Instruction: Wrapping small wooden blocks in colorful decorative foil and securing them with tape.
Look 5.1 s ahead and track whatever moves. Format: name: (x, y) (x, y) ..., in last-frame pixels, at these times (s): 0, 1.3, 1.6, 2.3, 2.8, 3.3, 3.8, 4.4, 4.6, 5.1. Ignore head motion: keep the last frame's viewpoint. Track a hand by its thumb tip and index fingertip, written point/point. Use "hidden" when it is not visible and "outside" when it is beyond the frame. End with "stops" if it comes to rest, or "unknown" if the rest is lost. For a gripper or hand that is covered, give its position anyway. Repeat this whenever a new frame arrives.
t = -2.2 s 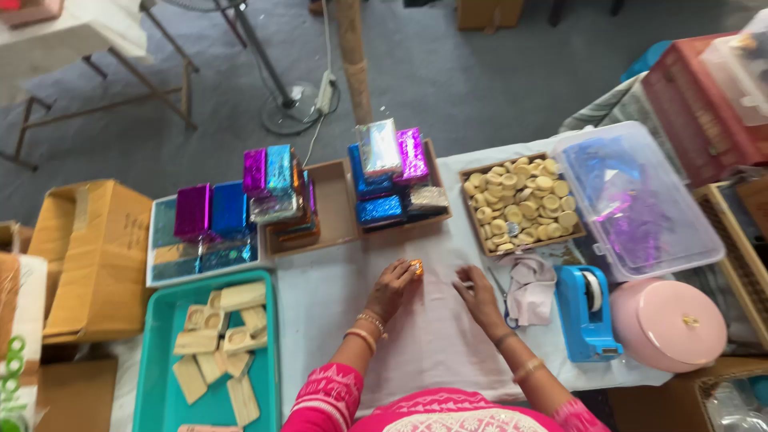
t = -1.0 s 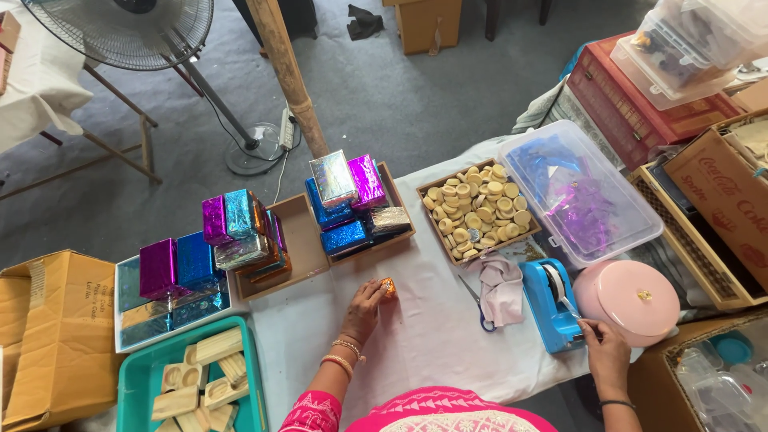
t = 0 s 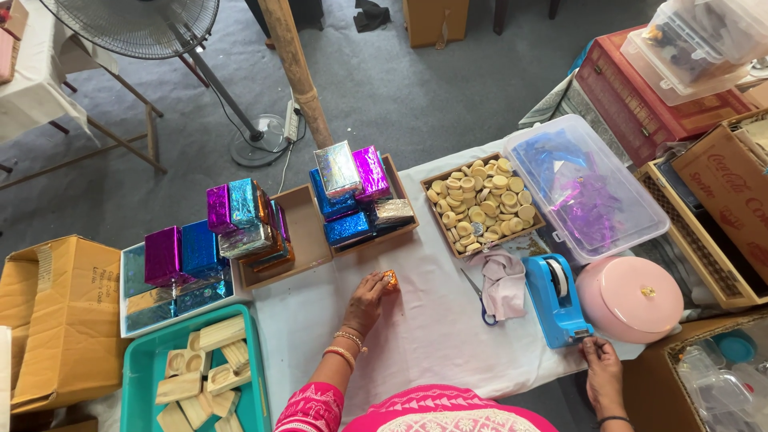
orange foil-wrapped block: (390, 280) (388, 272) (385, 271) (392, 271) (389, 276) (387, 292) (387, 303) (381, 313) (367, 314) (253, 249)
piece of clear tape: (584, 338) (393, 267) hidden hidden hidden hidden hidden hidden hidden hidden
left hand: (378, 293)/(387, 278) (388, 284)/(388, 270) (388, 283)/(387, 271) (388, 286)/(389, 270) (383, 285)/(383, 265) (385, 310)/(383, 287) (400, 328)/(372, 301) (385, 332)/(371, 313) (371, 334)/(356, 313) (258, 272)/(244, 245)
right hand: (586, 340)/(586, 337) (392, 267)/(397, 267) (387, 268)/(393, 266) (396, 275)/(397, 265) (403, 280)/(400, 264) (411, 294)/(405, 284) (444, 291)/(442, 285) (444, 301)/(442, 292) (447, 302)/(445, 292) (455, 311)/(450, 301)

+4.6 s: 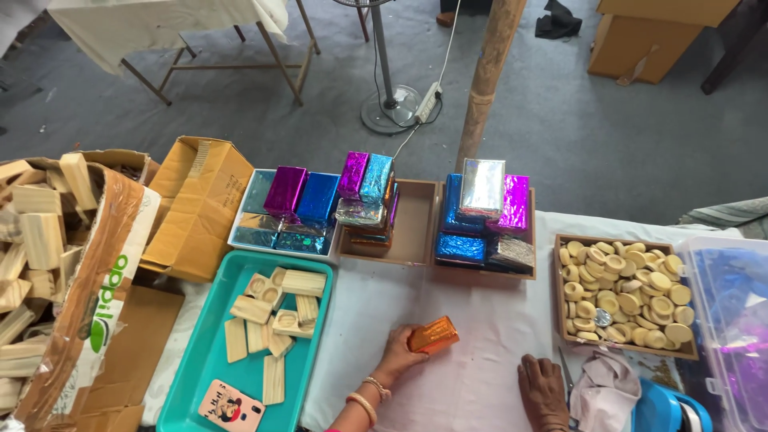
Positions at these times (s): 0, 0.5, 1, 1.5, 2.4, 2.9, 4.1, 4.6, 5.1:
orange foil-wrapped block: (433, 336) (362, 230) (356, 212) (360, 209) (367, 211) stops
left hand: (428, 355)/(421, 328) (354, 250)/(353, 220) (347, 226)/(340, 192) (381, 229)/(335, 180) (398, 199)/(362, 160) (393, 195)/(364, 157) (383, 182)/(351, 154) (380, 183)/(353, 156) (417, 341)/(416, 316)
right hand: (521, 369)/(524, 357) (525, 382)/(524, 369) stops

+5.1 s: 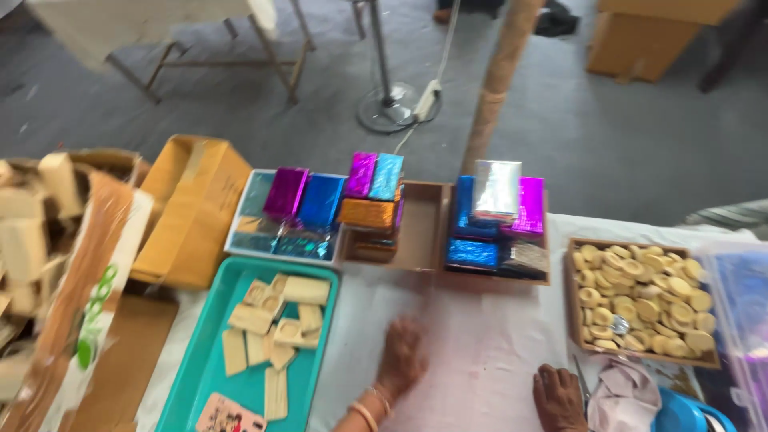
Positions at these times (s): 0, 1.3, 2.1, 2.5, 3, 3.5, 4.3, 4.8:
wooden block with two round holes: (295, 335) (295, 335) (289, 349) (302, 377) (428, 412) (467, 395) (474, 404) (482, 425)
flat wooden lid: (310, 317) (310, 317) (280, 331) (309, 366) (434, 380) hidden hidden (490, 431)
pale pink cloth: (622, 396) (622, 396) (622, 396) (622, 396) (614, 381) (495, 384) (494, 367) (502, 418)
left hand: (424, 353)/(422, 327) (283, 381)/(266, 366) (300, 351)/(281, 342) (284, 371)/(293, 368) (426, 414)/(419, 384) (485, 417)/(476, 368) (486, 425)/(477, 369) outside/(490, 392)
right hand: (536, 383)/(537, 377) (535, 355)/(539, 352) (529, 367)/(533, 360) (532, 374)/(535, 365) (594, 390)/(601, 386) (471, 398)/(468, 383) (493, 392)/(487, 382) (482, 407)/(478, 409)

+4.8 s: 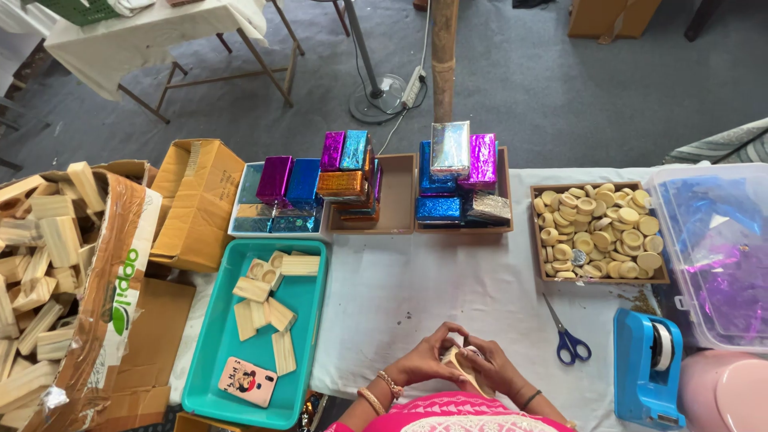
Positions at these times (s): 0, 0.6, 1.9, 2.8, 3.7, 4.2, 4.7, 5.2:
wooden block with two round holes: (456, 361) (462, 349) (452, 297) (455, 300) (451, 293) stops
flat wooden lid: (472, 372) (507, 352) (478, 264) stops
pale pink cloth: (474, 354) (537, 366) (535, 311) (531, 323) (506, 310) (478, 322) (419, 349) (424, 350)
small round wooden cup: hidden hidden hidden (607, 269) (440, 297) stops
left hand: (463, 379)/(466, 335) (459, 365)/(459, 324) (435, 319)/(429, 294) (440, 327)/(440, 319) (440, 308)/(439, 288) (473, 336)/(479, 309) (421, 330)/(417, 335) (426, 334)/(419, 340)
right hand: (463, 351)/(462, 354) (523, 330)/(524, 329) (552, 313)/(556, 298) (603, 267)/(607, 267) (519, 323)/(523, 314) (475, 325)/(478, 317) (617, 254)/(630, 246) (596, 243)/(609, 242)

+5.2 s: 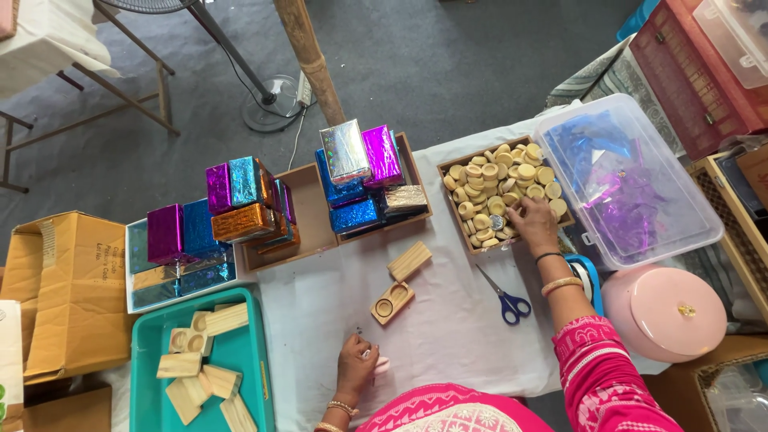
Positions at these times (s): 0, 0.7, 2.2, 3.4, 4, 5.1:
pale pink cloth: (378, 364) (382, 367) (382, 379) (383, 381) (375, 382) (386, 345)
small round wooden cup: hidden hidden hidden (512, 206) (391, 291) (397, 290)
left hand: (376, 346)/(371, 355) (381, 353)/(374, 361) (382, 365)/(377, 369) (384, 366)/(378, 373) (375, 362)/(374, 367) (389, 325)/(371, 305)
right hand: (508, 211)/(519, 207) (499, 208)/(504, 198) (506, 197)/(506, 190) (508, 209)/(510, 203) (389, 297)/(385, 282) (422, 275)/(414, 251)

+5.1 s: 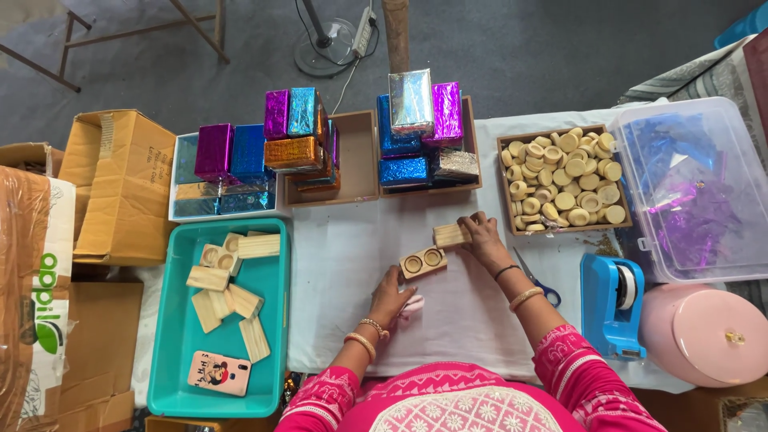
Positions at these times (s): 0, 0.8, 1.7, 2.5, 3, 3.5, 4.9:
wooden block with two round holes: (422, 262) (426, 264) (415, 247) stops
flat wooden lid: (452, 234) (428, 255) (414, 240) stops
pale pink cloth: (410, 307) (410, 307) (556, 235) (548, 242) hidden hidden hidden
small yellow box of foil wrappers: hidden hidden hidden outside outside (204, 415) (234, 398)
left hand: (418, 289)/(403, 267) (422, 292)/(412, 266) (418, 291)/(418, 286) (334, 344)/(333, 343) (209, 415)/(218, 421) (258, 394)/(252, 399) (238, 398)/(219, 399)
right hand: (461, 247)/(458, 222) (432, 282)/(440, 261) (561, 247)/(562, 238) unknown

